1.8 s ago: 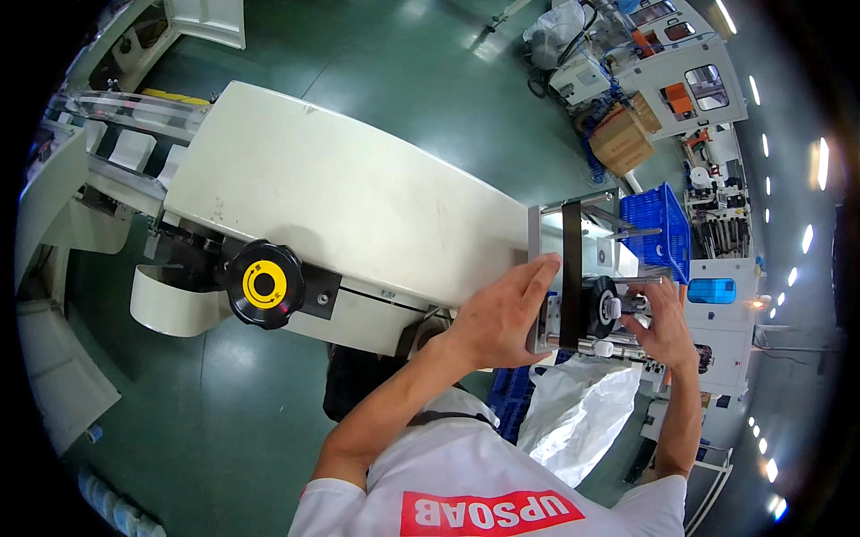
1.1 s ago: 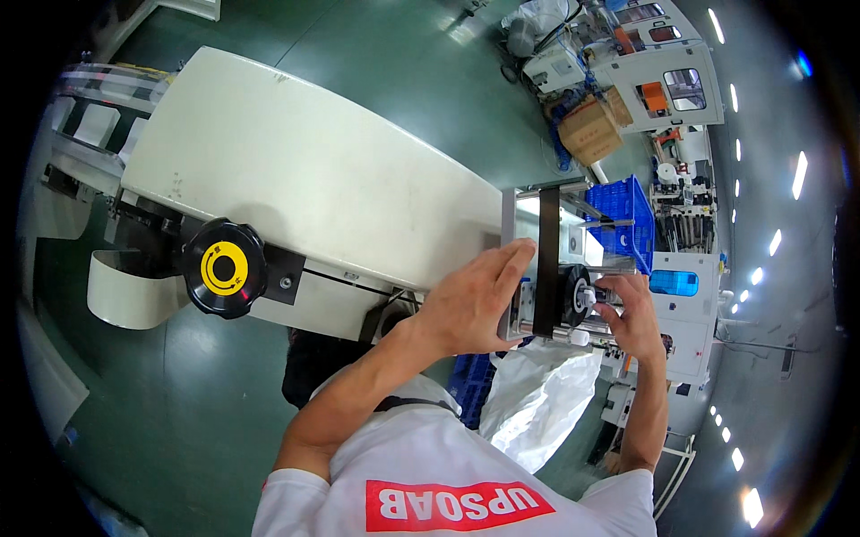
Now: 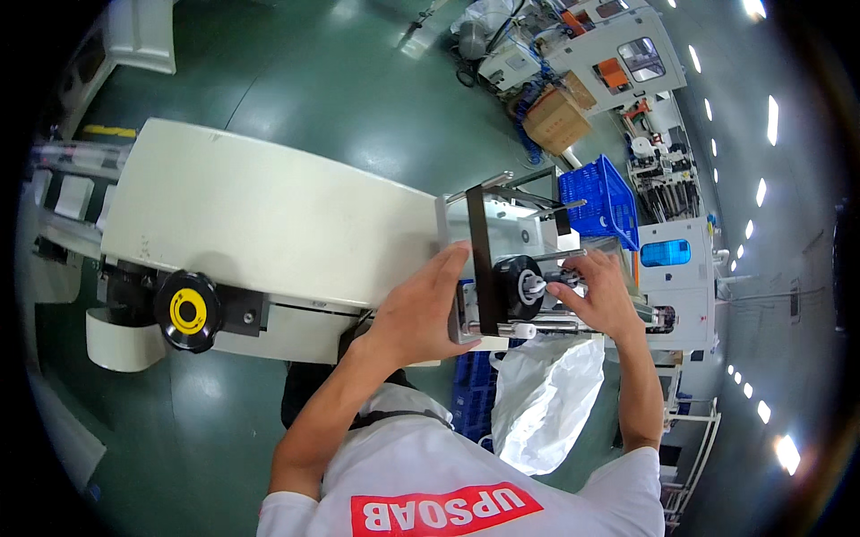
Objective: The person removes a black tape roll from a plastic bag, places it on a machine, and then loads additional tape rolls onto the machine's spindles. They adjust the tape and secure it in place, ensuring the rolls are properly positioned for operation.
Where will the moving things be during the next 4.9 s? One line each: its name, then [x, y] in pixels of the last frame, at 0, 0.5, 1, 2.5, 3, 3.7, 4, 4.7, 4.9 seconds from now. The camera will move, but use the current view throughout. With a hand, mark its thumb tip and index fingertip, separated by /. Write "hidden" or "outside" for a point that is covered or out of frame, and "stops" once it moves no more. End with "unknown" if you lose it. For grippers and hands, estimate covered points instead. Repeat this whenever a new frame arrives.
left hand: [477, 338]/[462, 243] [471, 338]/[457, 242] [467, 337]/[454, 244] [467, 337]/[453, 244] [465, 337]/[454, 245] stops
right hand: [554, 290]/[570, 268] [557, 300]/[561, 270] [554, 296]/[557, 274] [568, 296]/[578, 276] [567, 294]/[569, 276] [564, 286]/[581, 289] stops

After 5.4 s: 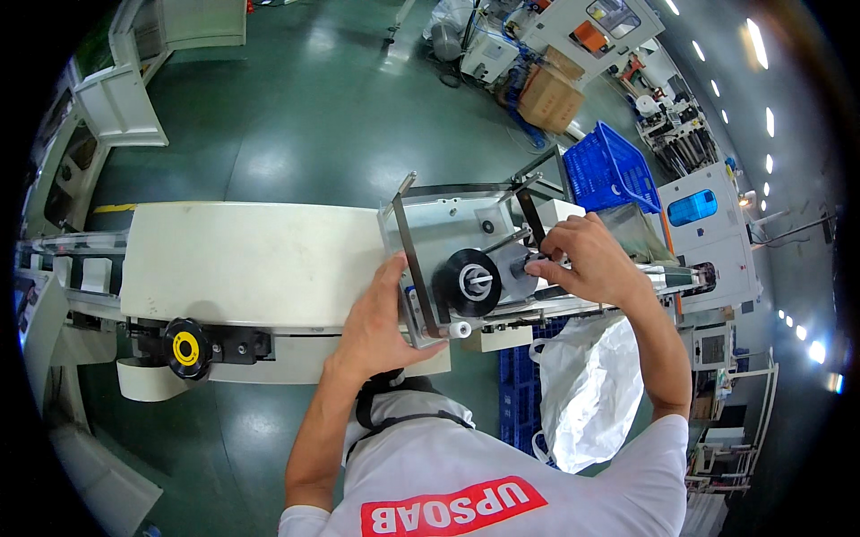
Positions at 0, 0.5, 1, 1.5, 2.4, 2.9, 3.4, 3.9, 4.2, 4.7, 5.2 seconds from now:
metal ribbon cassette with black tape roll: [465, 260] [464, 262] [465, 263] [418, 266] [419, 289] [411, 284] [408, 282] [404, 281] [406, 282] [408, 281] [506, 268]
right hand: [538, 270]/[554, 262] [539, 273]/[547, 262] [556, 251]/[560, 238] [515, 255]/[511, 229] [495, 282]/[497, 257] [509, 279]/[500, 264] [502, 280]/[495, 270] stops

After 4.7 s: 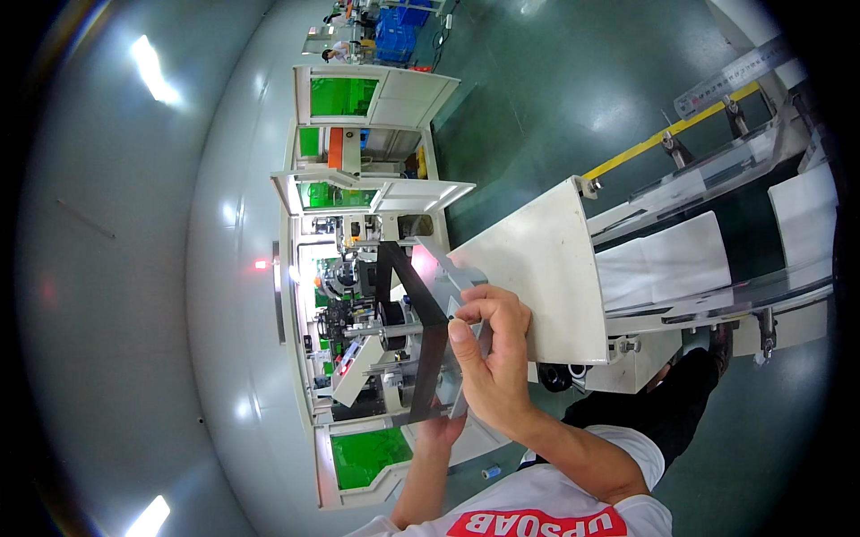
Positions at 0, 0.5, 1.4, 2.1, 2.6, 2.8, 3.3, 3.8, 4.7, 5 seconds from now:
left hand: [426, 382]/[444, 363] [377, 391]/[324, 356] [415, 339]/[385, 348] [417, 339]/[388, 351] [410, 343]/[378, 348] [347, 361]/[346, 373] [401, 373]/[389, 373] [401, 379]/[393, 369] [402, 369]/[388, 376] [398, 375]/[388, 369]
right hand: [449, 326]/[464, 315] [454, 328]/[465, 313] [450, 331]/[461, 316] [447, 333]/[463, 317] [463, 329]/[469, 312] [474, 327]/[470, 312] [484, 338]/[494, 300] [480, 341]/[494, 297] [488, 336]/[498, 294] [487, 337]/[498, 294]

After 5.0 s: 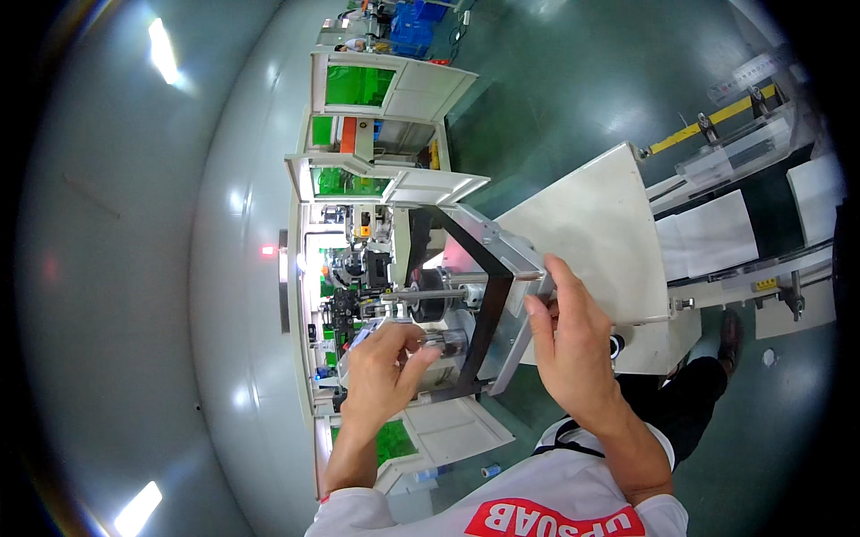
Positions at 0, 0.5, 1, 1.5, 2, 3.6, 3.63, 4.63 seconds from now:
left hand: [434, 348]/[421, 342] [431, 361]/[423, 336] [439, 351]/[420, 348] [440, 368]/[429, 335] [447, 362]/[428, 343] [476, 313]/[508, 326] stops
right hand: [536, 302]/[549, 257] [522, 310]/[544, 263] [528, 309]/[547, 262] [529, 314]/[550, 265] [532, 313]/[553, 266] [462, 355]/[445, 333] [461, 354]/[446, 334] [448, 354]/[442, 341]

